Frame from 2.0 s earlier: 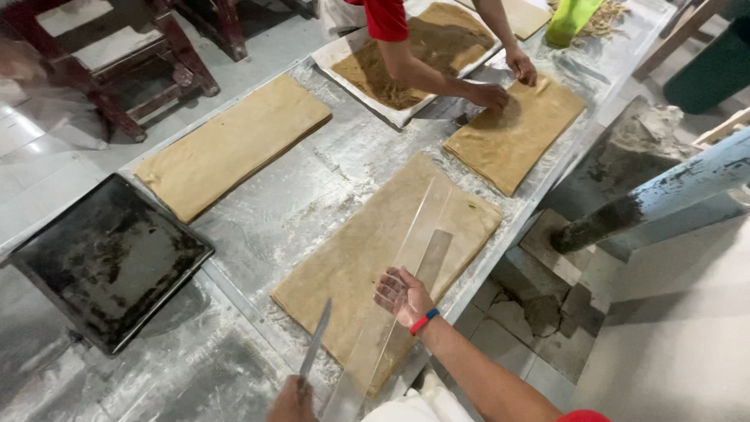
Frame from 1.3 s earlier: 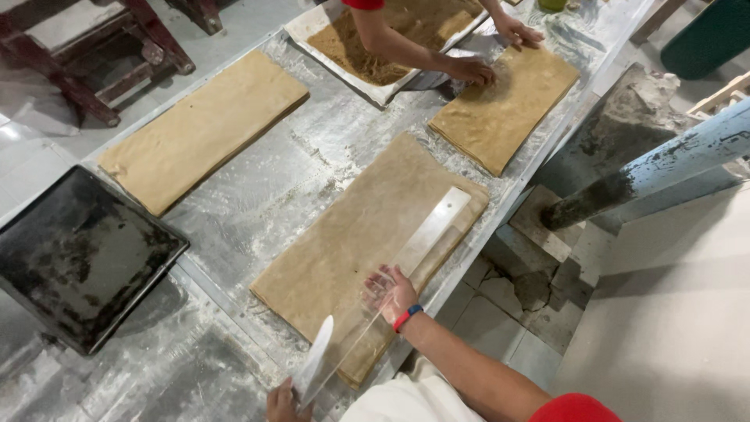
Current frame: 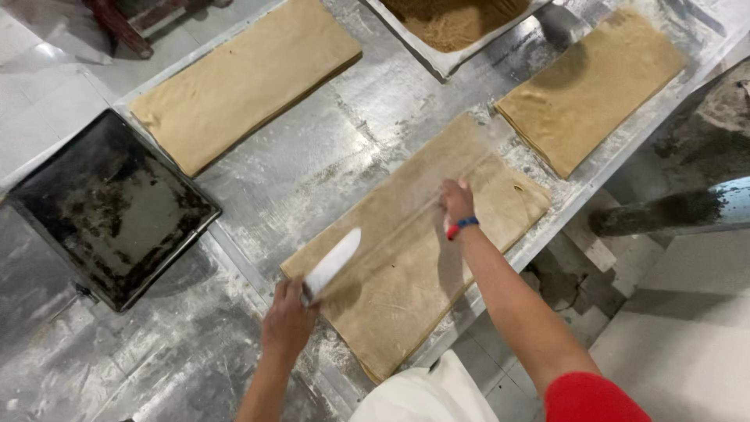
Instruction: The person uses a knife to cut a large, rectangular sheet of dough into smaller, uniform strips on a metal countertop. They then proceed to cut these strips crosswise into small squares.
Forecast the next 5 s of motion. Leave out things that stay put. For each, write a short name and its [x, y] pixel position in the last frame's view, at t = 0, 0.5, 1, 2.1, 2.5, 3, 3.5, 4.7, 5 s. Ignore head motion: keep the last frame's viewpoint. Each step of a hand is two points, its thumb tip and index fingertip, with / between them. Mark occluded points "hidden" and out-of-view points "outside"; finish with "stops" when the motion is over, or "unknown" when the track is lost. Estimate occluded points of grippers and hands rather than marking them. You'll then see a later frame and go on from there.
steel kitchen knife: [321, 275] [319, 251] [278, 240] [377, 147] [449, 105] [404, 159] [325, 231] [265, 271] [263, 280]
long clear plastic ruler: [410, 213] [405, 185] [404, 187] [401, 177] [407, 183] [403, 191] [401, 184] [391, 209] [386, 215]
left hand: [319, 304]/[300, 281] [316, 275]/[298, 252] [302, 261]/[295, 261] [373, 159]/[367, 152] [441, 117]/[435, 118] [392, 176]/[387, 171] [311, 239]/[309, 239] [289, 287]/[289, 303] [284, 299]/[283, 314]
right hand: [445, 177]/[449, 178] [414, 177]/[434, 142] [418, 176]/[441, 140] [392, 182]/[438, 137] [403, 172]/[432, 140] [403, 182]/[437, 146] [364, 213]/[398, 178] [385, 213]/[401, 184] [390, 210]/[414, 179]

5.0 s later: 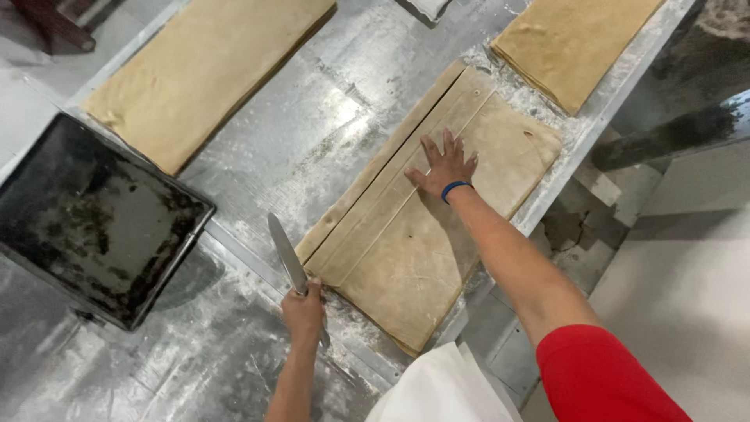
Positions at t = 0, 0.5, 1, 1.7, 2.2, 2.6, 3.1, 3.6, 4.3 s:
steel kitchen knife: [293, 265] [290, 267] [325, 187] [477, 61] [436, 106] [362, 215] [295, 309] [288, 283] [299, 270]
long clear plastic ruler: [404, 178] [402, 176] [405, 170] [453, 137] [431, 147] [424, 155] [433, 166] [402, 193] [413, 183]
left hand: [317, 279]/[319, 293] [313, 282]/[313, 294] [332, 189]/[325, 190] [465, 80]/[460, 79] [425, 130]/[418, 121] [346, 236]/[342, 234] [276, 338]/[275, 330] [312, 296]/[315, 306] [323, 285]/[327, 299]
right hand: [407, 172]/[426, 135] [403, 173]/[424, 131] [393, 182]/[434, 125] [418, 145]/[448, 103] [411, 162]/[444, 107] [385, 193]/[407, 145] [363, 249]/[363, 220] [390, 208]/[396, 176] [424, 168]/[438, 134]

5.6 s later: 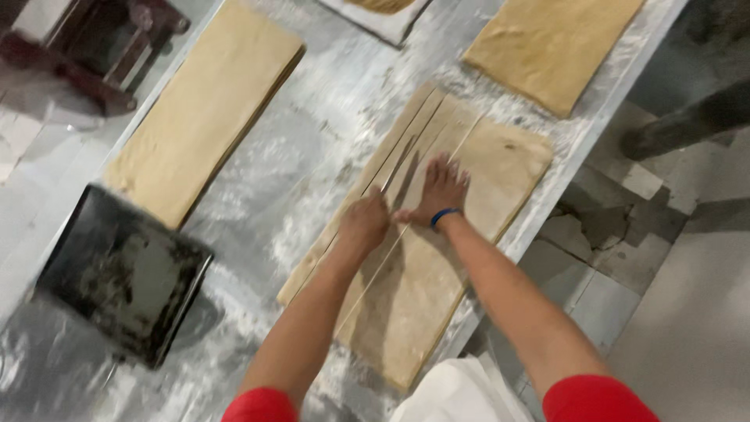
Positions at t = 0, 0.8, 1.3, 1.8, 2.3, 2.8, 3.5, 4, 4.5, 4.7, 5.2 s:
steel kitchen knife: [389, 181] [455, 101] [353, 279] [311, 340] [293, 328] [293, 337] [304, 331] [308, 321] [383, 220] [433, 159] [470, 119]
long clear plastic ruler: [401, 206] [429, 191] [430, 202] [388, 237] [388, 237] [396, 246] [402, 240] [408, 230] [413, 233] [421, 221] [435, 208]
left hand: [391, 207]/[375, 200] [449, 124]/[442, 120] [337, 296]/[336, 294] [291, 367]/[291, 357] [304, 345]/[307, 356] [314, 349]/[320, 357] [324, 346]/[330, 356] [324, 343]/[328, 356] [385, 239]/[371, 234] [434, 177]/[426, 172] [461, 136]/[455, 134]
right hand: [403, 215]/[436, 157] [421, 178]/[438, 143] [418, 213]/[454, 162] [331, 329]/[324, 301] [369, 263]/[377, 233] [398, 231]/[416, 195] [413, 224]/[437, 179] [415, 231]/[455, 173] [409, 237]/[446, 179] [416, 220]/[444, 169] [422, 198]/[440, 167]

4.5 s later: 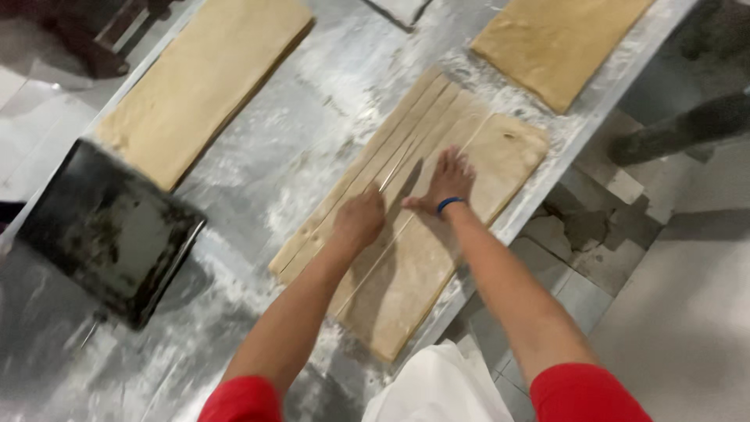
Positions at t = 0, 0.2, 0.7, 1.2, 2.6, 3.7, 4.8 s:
steel kitchen knife: [386, 183] [440, 126] [477, 92] [376, 221] [292, 307] [293, 299] [465, 114]
long clear plastic ruler: [410, 202] [420, 190] [433, 180] [423, 182] [399, 229] [401, 217] [430, 196]
left hand: [387, 201]/[372, 196] [439, 143]/[431, 138] [467, 107]/[461, 105] [367, 235]/[364, 235] [316, 325]/[320, 337] [312, 319]/[315, 329] [454, 142]/[447, 131]
right hand: [406, 205]/[447, 151] [415, 189]/[447, 140] [421, 169]/[441, 139] [405, 195]/[440, 153] [381, 246]/[390, 216] [397, 231]/[434, 169] [408, 214]/[447, 159]

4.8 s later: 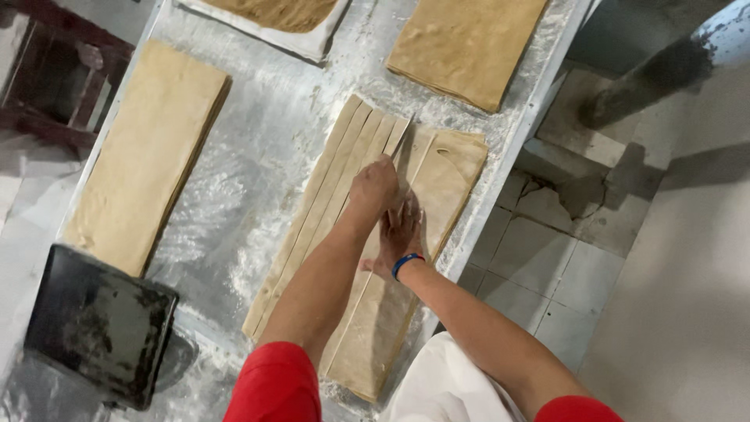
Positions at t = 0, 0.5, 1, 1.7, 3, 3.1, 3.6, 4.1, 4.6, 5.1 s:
steel kitchen knife: [395, 150] [372, 225] [316, 351] outside [288, 387] [275, 387] [339, 259] [397, 160] [367, 230] [315, 357]
long clear plastic ruler: [377, 240] [386, 239] [373, 256] [372, 262] [367, 278] [363, 280] [366, 275] [379, 249] [383, 247] [369, 265]
left hand: [392, 180]/[383, 170] [370, 256]/[360, 241] [309, 374]/[305, 372] outside [310, 401]/[317, 414] [298, 402]/[300, 409] [336, 284]/[331, 282] [391, 187]/[386, 180] [362, 259]/[354, 247] [306, 378]/[303, 374]
right hand: [359, 264]/[387, 199] [379, 258]/[392, 195] [330, 361]/[349, 298] [322, 357]/[315, 324] [367, 281]/[374, 231] [367, 281]/[373, 227] [365, 286]/[388, 220] [364, 269]/[392, 211] [369, 265]/[391, 206] [335, 354]/[353, 290]

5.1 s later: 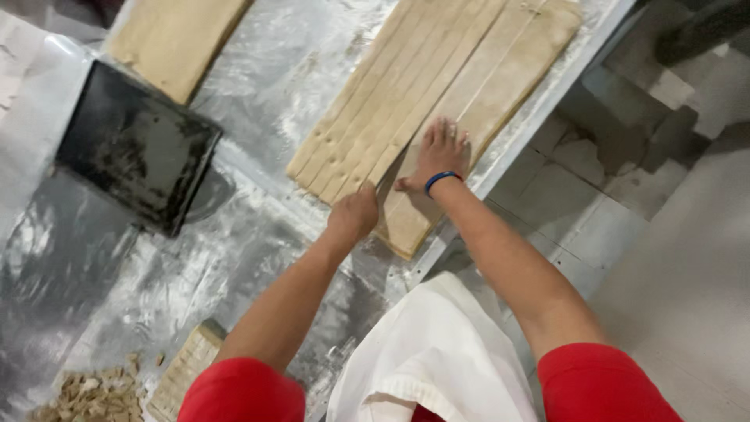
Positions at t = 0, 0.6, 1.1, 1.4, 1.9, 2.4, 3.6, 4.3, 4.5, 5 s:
steel kitchen knife: [382, 182] [316, 262] [333, 206] [330, 220] [339, 216] [341, 214] [383, 152] outside outside [404, 155]
long clear plastic ruler: [459, 98] [438, 129] [435, 130] [444, 136] [446, 138] [448, 136] [454, 134] [476, 93] [480, 87] [455, 120]
left hand: [370, 197]/[367, 196] [298, 286]/[299, 268] [351, 222]/[356, 234] [354, 232]/[356, 242] [357, 232]/[361, 246] [357, 233]/[361, 247] [385, 159]/[377, 164] [511, 7]/[506, 7] [511, 6]/[505, 6] [392, 171]/[388, 169]
right hand: [401, 185]/[433, 127] [365, 216]/[365, 190] [418, 153]/[423, 123] [438, 129]/[452, 96] [446, 131]/[465, 91] [447, 136]/[468, 90] [448, 131]/[476, 79] [455, 104]/[499, 45] [448, 93]/[490, 40] [417, 156]/[448, 106]

